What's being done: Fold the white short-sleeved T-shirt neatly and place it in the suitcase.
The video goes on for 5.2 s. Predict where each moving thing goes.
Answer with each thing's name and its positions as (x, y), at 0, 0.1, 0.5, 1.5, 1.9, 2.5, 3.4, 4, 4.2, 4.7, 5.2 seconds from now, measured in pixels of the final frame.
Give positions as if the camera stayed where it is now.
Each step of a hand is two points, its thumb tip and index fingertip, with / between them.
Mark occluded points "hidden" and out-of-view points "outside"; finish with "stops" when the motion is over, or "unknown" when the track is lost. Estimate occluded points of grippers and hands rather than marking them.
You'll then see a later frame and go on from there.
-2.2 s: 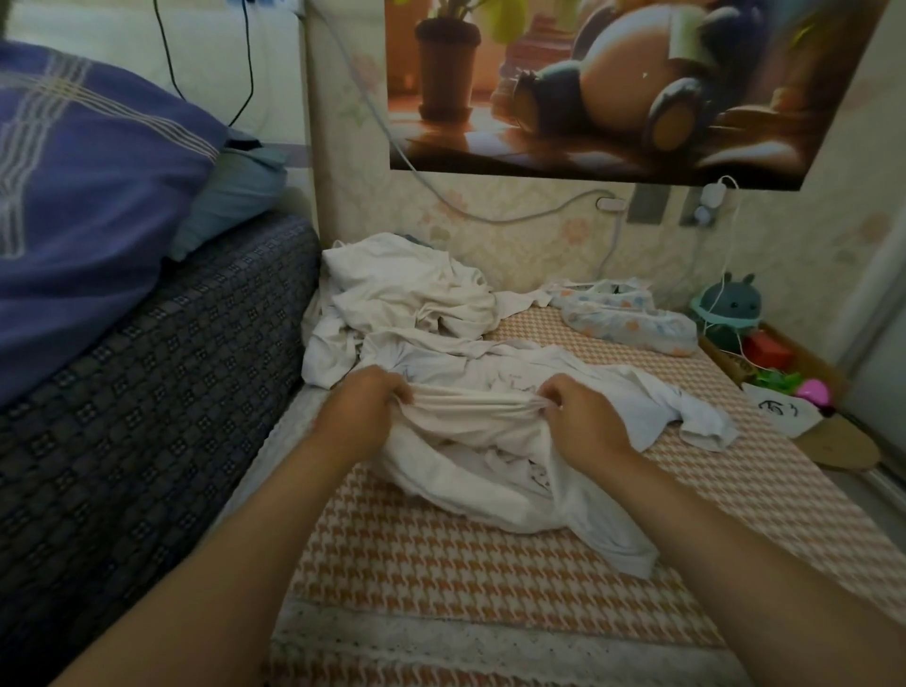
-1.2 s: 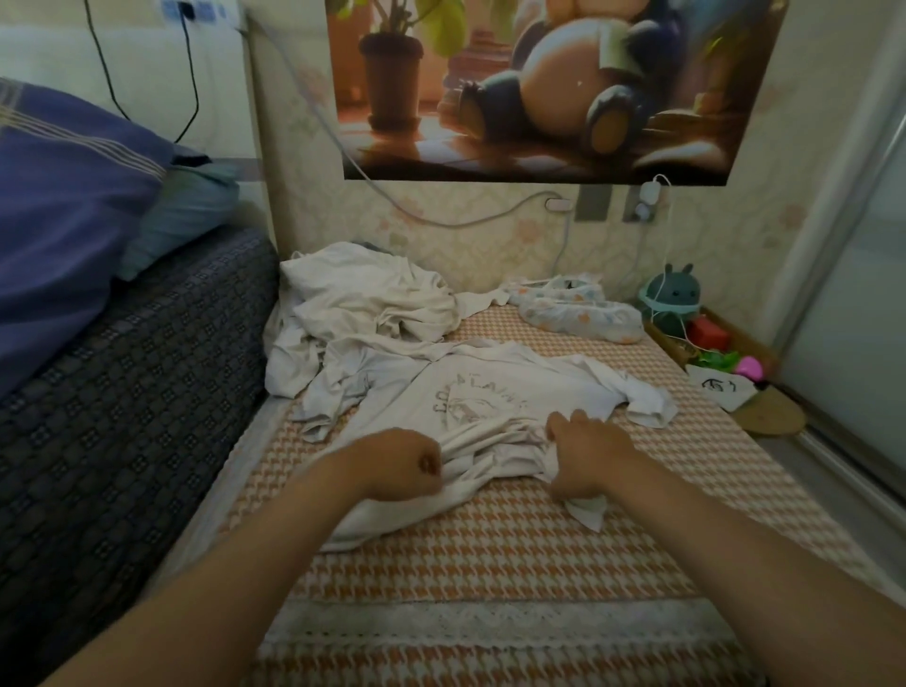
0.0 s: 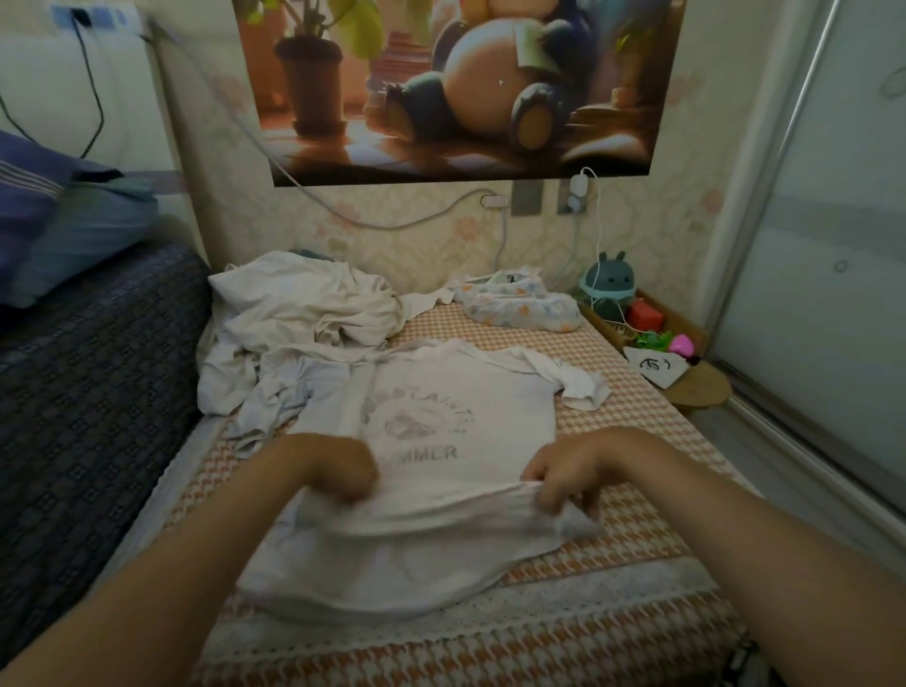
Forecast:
white short-sleeved T-shirt with print: (422, 460) (421, 475) (416, 464) (394, 460) (391, 495) (413, 483) (422, 465) (421, 447) (443, 447) (455, 435) (420, 398)
left hand: (365, 489)/(362, 496) (363, 545)/(353, 545) (484, 545)/(489, 479) (206, 485)/(227, 496) (314, 506)/(328, 517) (509, 572)/(520, 560) (384, 364)/(398, 363) (401, 337)/(409, 330) (464, 345)/(459, 338) (459, 339)/(459, 320) (553, 374)/(558, 356)
right hand: (545, 507)/(533, 515) (515, 513)/(512, 527) (535, 441)/(542, 460) (355, 521)/(354, 518) (443, 463)/(436, 477) (583, 498)/(590, 482) (441, 353)/(430, 340) (474, 342)/(480, 328) (516, 372)/(519, 362) (541, 356)/(555, 333) (620, 331)/(612, 330)

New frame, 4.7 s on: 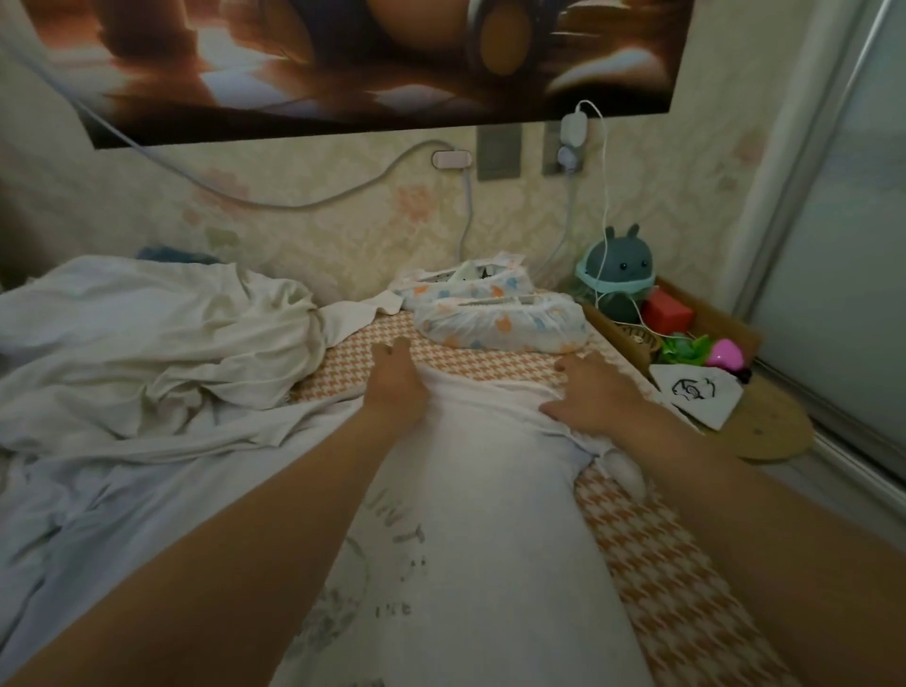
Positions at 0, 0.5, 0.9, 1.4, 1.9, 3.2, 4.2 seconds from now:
white short-sleeved T-shirt with print: (403, 552) (331, 513) (354, 477) (376, 496) (357, 521) (339, 630) (343, 649)
left hand: (405, 382)/(405, 349) (560, 445)/(564, 406) (618, 377)/(610, 376) (630, 428)/(629, 400) (540, 361)/(549, 352) (362, 461)/(339, 477) (457, 496)/(458, 498)
right hand: (537, 407)/(555, 364) (670, 367)/(653, 364) (663, 362)/(670, 392) (653, 414)/(678, 427) (574, 327)/(576, 331) (441, 412)/(438, 421) (524, 507)/(531, 491)

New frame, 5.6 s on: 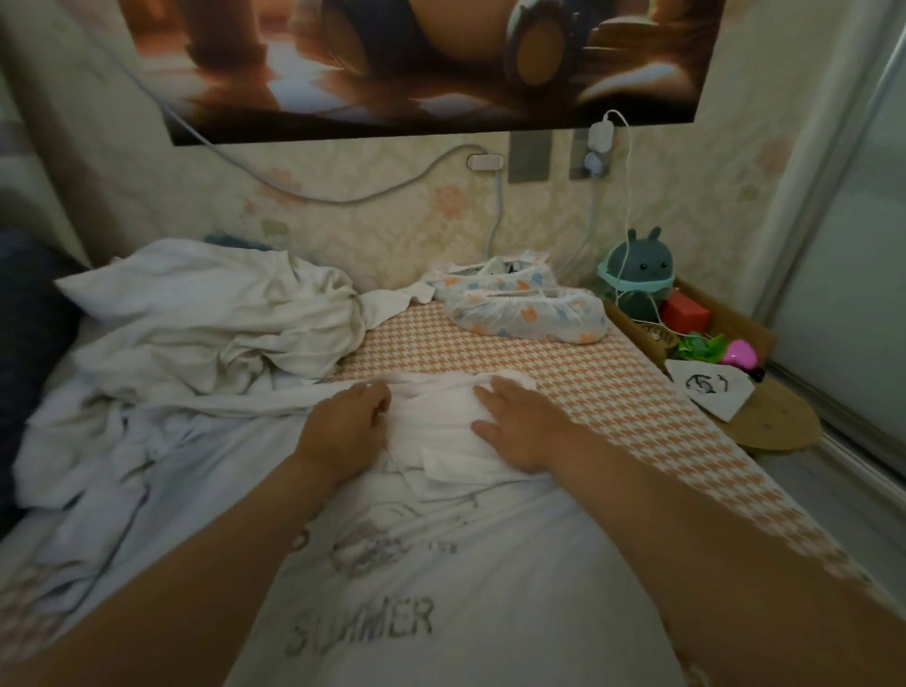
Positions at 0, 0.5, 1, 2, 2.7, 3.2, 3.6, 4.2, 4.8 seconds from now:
white short-sleeved T-shirt with print: (389, 559) (387, 573) (339, 584) (265, 563) (345, 580) (344, 581) (334, 574) (325, 585) (356, 623)
left hand: (384, 413)/(381, 412) (461, 484)/(459, 440) (200, 453)/(210, 453) (13, 467)/(12, 484) (216, 536)/(237, 481) (212, 501)/(228, 490) (219, 479)/(200, 466) (214, 480)/(223, 464) (303, 512)/(315, 472)
right hand: (474, 419)/(476, 383) (463, 447)/(457, 394) (289, 437)/(283, 399) (135, 416)/(100, 389) (340, 407)/(329, 405) (336, 399)/(338, 385) (247, 390)/(270, 389) (254, 428)/(249, 416) (370, 534)/(360, 499)

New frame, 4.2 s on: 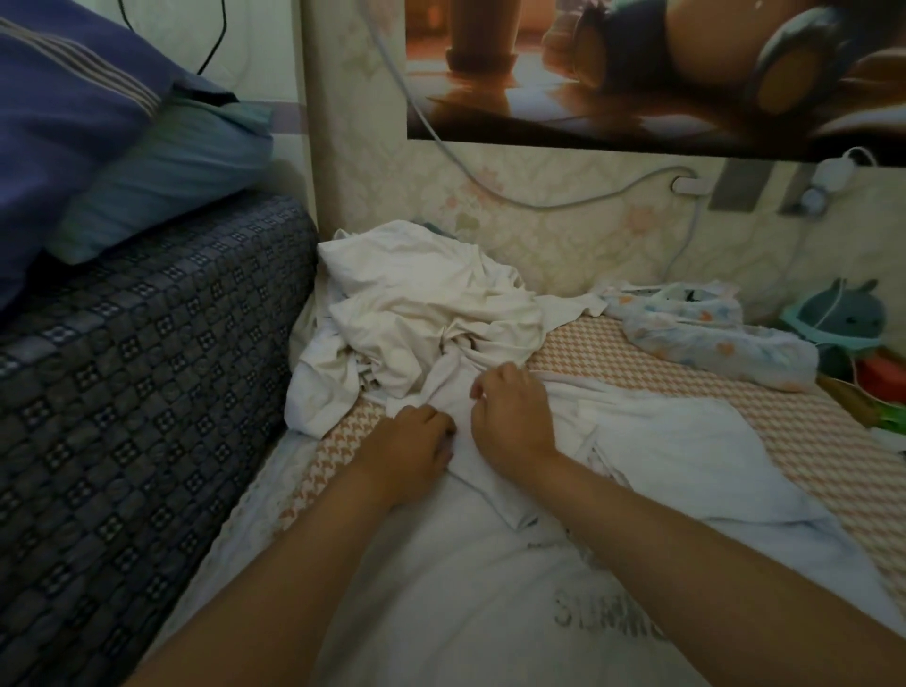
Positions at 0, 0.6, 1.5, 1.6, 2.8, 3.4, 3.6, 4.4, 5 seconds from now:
white short-sleeved T-shirt with print: (545, 567) (616, 613) outside (618, 681) (622, 509) (580, 460) (584, 466) (620, 486) (650, 579)
left hand: (450, 443)/(451, 431) (572, 495)/(568, 460) outside outside (548, 406)/(526, 394) (666, 495)/(652, 470) (745, 582)/(693, 490) (634, 581)/(641, 557) (739, 541)/(746, 532)
right hand: (484, 405)/(479, 392) (640, 533)/(618, 496) outside outside (761, 391)/(780, 409) (749, 461)/(764, 424) (809, 514)/(825, 505) (865, 610)/(817, 572) (835, 503)/(818, 496)

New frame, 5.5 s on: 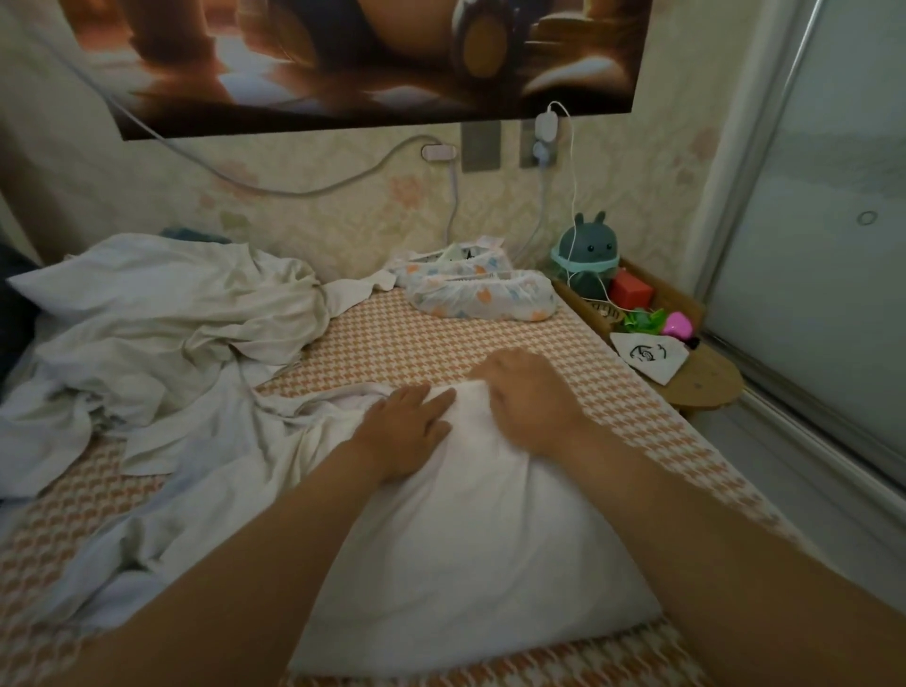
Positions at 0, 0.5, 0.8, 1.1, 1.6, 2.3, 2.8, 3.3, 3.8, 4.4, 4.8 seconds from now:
white short-sleeved T-shirt with print: (396, 524) (356, 530) (353, 523) (343, 523) (349, 525) (342, 522) (359, 511) (355, 510) (354, 516) (340, 507) (332, 526)
left hand: (446, 420)/(448, 387) (203, 448)/(221, 442) (165, 492)/(188, 465) (131, 483)/(121, 496) (176, 428)/(179, 403) (143, 405)/(150, 405) (183, 421)/(213, 403) (184, 381)/(196, 381) (157, 402)/(165, 378) (13, 508)/(10, 531) (60, 678)/(98, 628)
right hand: (496, 385)/(472, 367) (373, 423)/(346, 406) (287, 437)/(261, 423) (273, 416)/(267, 404) (297, 393)/(272, 373) (321, 391)/(324, 400) (337, 386)/(361, 392) (310, 409)/(297, 393) (313, 414)/(302, 396) (174, 591)/(187, 517) (227, 669)/(188, 559)

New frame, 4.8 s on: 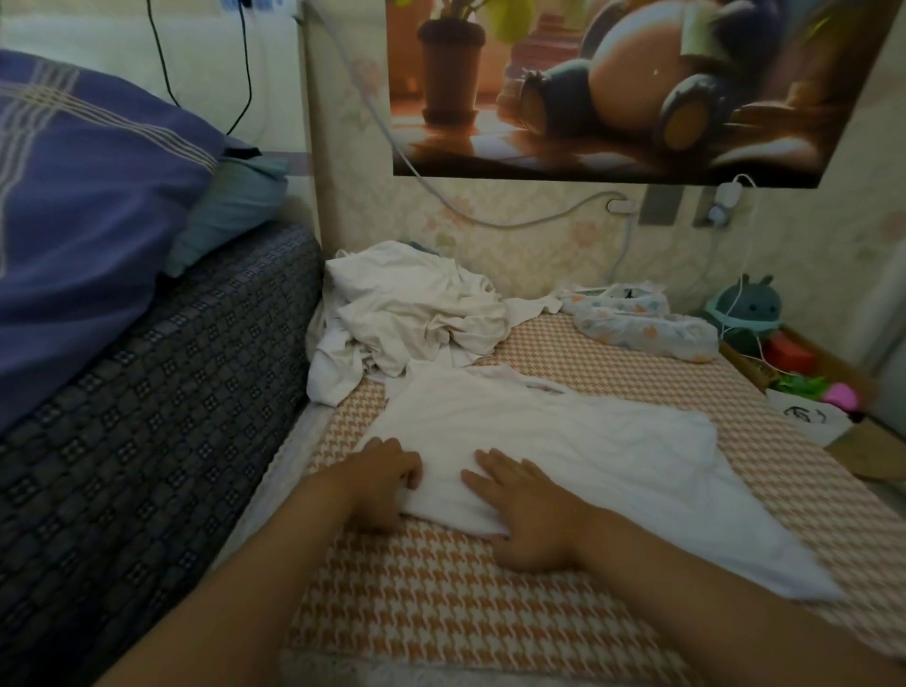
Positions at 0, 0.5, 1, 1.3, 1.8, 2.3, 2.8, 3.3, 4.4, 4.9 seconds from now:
white short-sleeved T-shirt with print: (566, 467) (537, 465) (544, 484) (546, 494) (521, 480) (540, 475) (552, 476) (542, 471) (492, 469) (487, 479)
left hand: (388, 513)/(408, 491) (368, 519)/(369, 540) (507, 409)/(517, 394) (497, 376)/(492, 376) (583, 416)/(571, 407) (726, 538)/(697, 476) (785, 575)/(761, 512) (808, 546)/(785, 546) (512, 505)/(492, 476) (542, 433)/(527, 399)
right hand: (491, 540)/(464, 464) (519, 511)/(480, 512) (637, 416)/(622, 408) (640, 399)/(641, 394) (627, 412)/(613, 403) (729, 460)/(735, 436) (791, 516)/(778, 488) (730, 449)/(701, 435) (553, 443)/(551, 412) (549, 426)/(552, 393)

